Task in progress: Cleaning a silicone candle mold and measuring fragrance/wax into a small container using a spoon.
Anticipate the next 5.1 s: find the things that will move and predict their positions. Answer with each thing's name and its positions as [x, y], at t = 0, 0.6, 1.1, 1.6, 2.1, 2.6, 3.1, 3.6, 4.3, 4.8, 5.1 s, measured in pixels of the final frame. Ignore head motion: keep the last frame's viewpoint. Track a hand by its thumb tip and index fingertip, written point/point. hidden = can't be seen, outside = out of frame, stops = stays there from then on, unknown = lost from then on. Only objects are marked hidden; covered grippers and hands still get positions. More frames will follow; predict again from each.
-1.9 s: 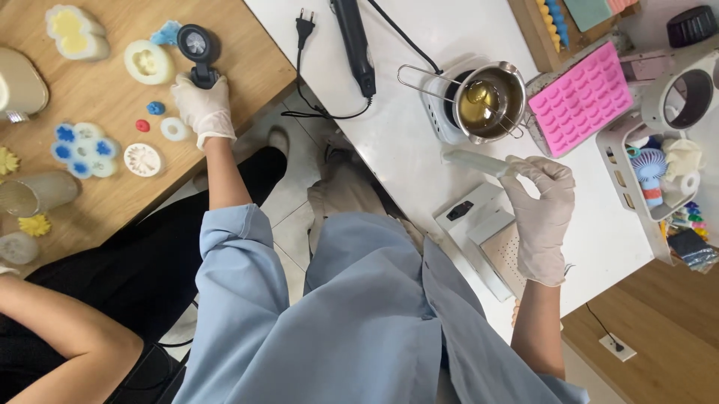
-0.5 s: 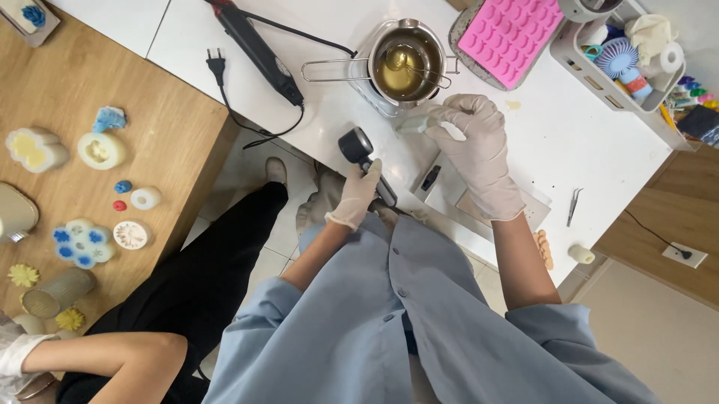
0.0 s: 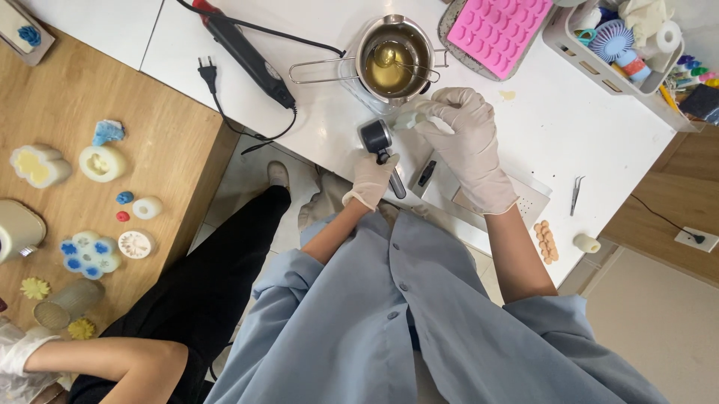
black handheld mini fan: [380, 148] [381, 142] [392, 150] [380, 153] [365, 150] [366, 162] [396, 161] [396, 155] [410, 154] stops
translucent silicone tube candle mold: [409, 120] [415, 117] [418, 131] [425, 146] [415, 136] [421, 123] [414, 122] [415, 127] [404, 138] [410, 134] [412, 132]
left hand: [396, 157]/[381, 164] [392, 158]/[368, 152] [406, 150]/[392, 122] [394, 163]/[348, 141] [379, 169]/[368, 164] [367, 178]/[344, 154] [377, 163]/[383, 152] [391, 176]/[376, 138] [414, 143]/[405, 127] [408, 147]/[403, 128] [408, 146]/[402, 127]
right hand: [421, 125]/[425, 112] [425, 126]/[428, 110] [427, 132]/[433, 120] [422, 149]/[427, 136] [420, 140]/[423, 124] [417, 127]/[423, 118] [414, 126]/[420, 115] [418, 128]/[423, 119] [426, 132]/[426, 121] [445, 79]/[456, 65] [424, 75]/[438, 66]

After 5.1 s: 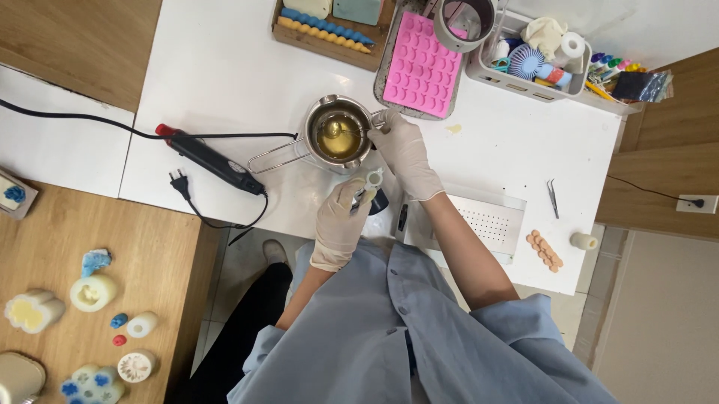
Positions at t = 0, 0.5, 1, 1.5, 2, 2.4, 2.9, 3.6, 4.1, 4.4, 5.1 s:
metal measuring spoon: [347, 129] [342, 124] [338, 124] [349, 116] [359, 119] [363, 117] [362, 123] [384, 141] [390, 158] [391, 159] [388, 163]
right hand: [371, 132]/[381, 121] [355, 106]/[352, 95] [342, 111]/[333, 106] [360, 105]/[353, 103] [383, 93]/[372, 100] [387, 92]/[375, 99] [387, 97]/[375, 102] [427, 109]/[412, 116] [431, 134]/[415, 140] [425, 140]/[422, 151] [407, 168]/[409, 166]

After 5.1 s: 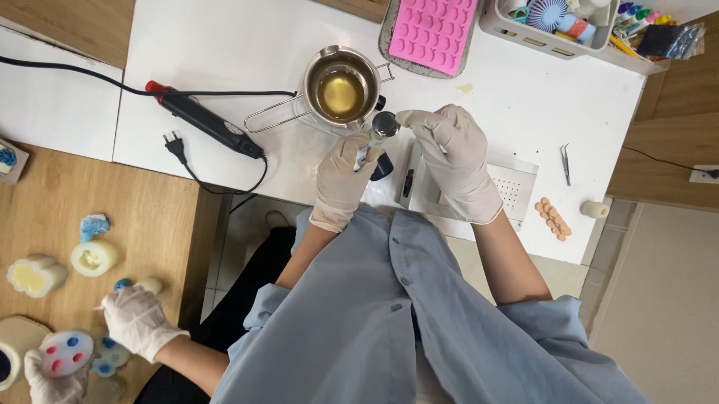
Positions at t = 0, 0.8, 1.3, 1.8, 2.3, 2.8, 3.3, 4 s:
metal measuring spoon: [393, 123] [356, 74] [356, 84] [364, 80] [369, 82] [373, 82] [374, 85] [391, 100]
right hand: [415, 127]/[417, 124] [376, 51]/[366, 53] [374, 57]/[365, 61] [398, 49]/[384, 55] [399, 50]/[387, 57] [407, 47]/[393, 52] [411, 47]/[396, 54] [442, 60]/[424, 69]

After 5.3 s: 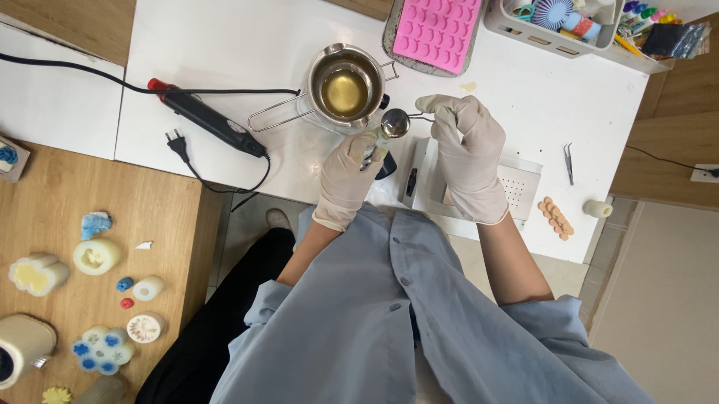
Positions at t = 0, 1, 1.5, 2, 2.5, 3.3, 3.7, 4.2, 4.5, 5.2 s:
metal measuring spoon: [404, 119] [387, 80] [358, 76] [361, 81] [371, 80] [400, 113] [403, 119] [403, 121] [398, 123] [373, 81]
right hand: [441, 106]/[437, 114] [454, 32]/[438, 42] [372, 55]/[363, 58] [385, 48]/[372, 60] [406, 43]/[392, 51] [455, 78]/[437, 84] [452, 91]/[438, 102] [436, 114]/[430, 115] [420, 125]/[420, 122] [409, 54]/[395, 58]

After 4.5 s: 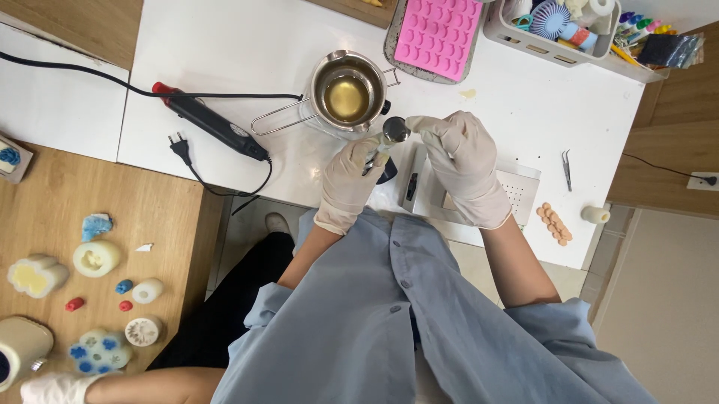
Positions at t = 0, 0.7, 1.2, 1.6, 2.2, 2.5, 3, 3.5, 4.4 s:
translucent silicone tube candle mold: [381, 148] [385, 146] [385, 147] [386, 146] [379, 146] [372, 141] [365, 136] [374, 136] [377, 137]
metal measuring spoon: [402, 128] [378, 86] [369, 85] [365, 70] [372, 78] [374, 79] [370, 78] [366, 80] [354, 87]
left hand: [383, 156]/[375, 143] [383, 157]/[372, 148] [384, 158]/[373, 148] [384, 156]/[374, 145] [379, 156]/[371, 141] [373, 149]/[366, 136] [368, 145]/[360, 134] [377, 146]/[369, 139] [376, 147]/[367, 138]
right hand: [424, 131]/[424, 128] [413, 60]/[400, 64] [390, 69]/[384, 73] [386, 57]/[377, 56] [382, 56]/[374, 54] [381, 58]/[373, 53] [376, 55]/[368, 51] [370, 55]/[362, 56] [381, 53]/[368, 60]

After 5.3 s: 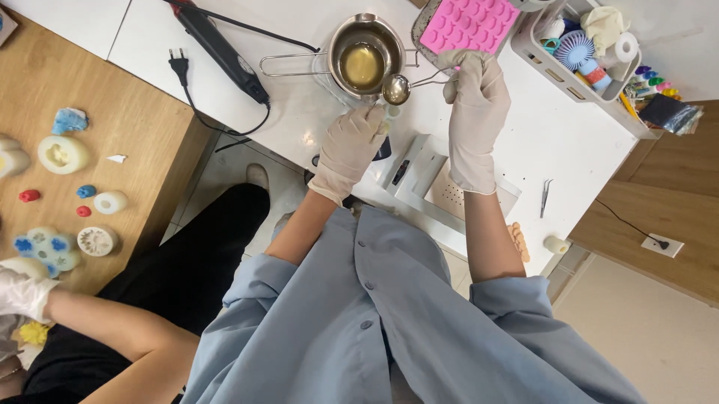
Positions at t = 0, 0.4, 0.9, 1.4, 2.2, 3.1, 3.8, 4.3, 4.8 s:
metal measuring spoon: [408, 85] [413, 96] [416, 96] [418, 95] [381, 53] [389, 49] [399, 54] [409, 87] [413, 93]
right hand: [469, 59]/[452, 62] [470, 80]/[454, 80] [453, 98]/[451, 103] [474, 78]/[462, 82] [404, 34]/[394, 31] [426, 22]/[412, 25] [447, 21]/[432, 24] [467, 58]/[450, 62] [456, 78]/[447, 81]

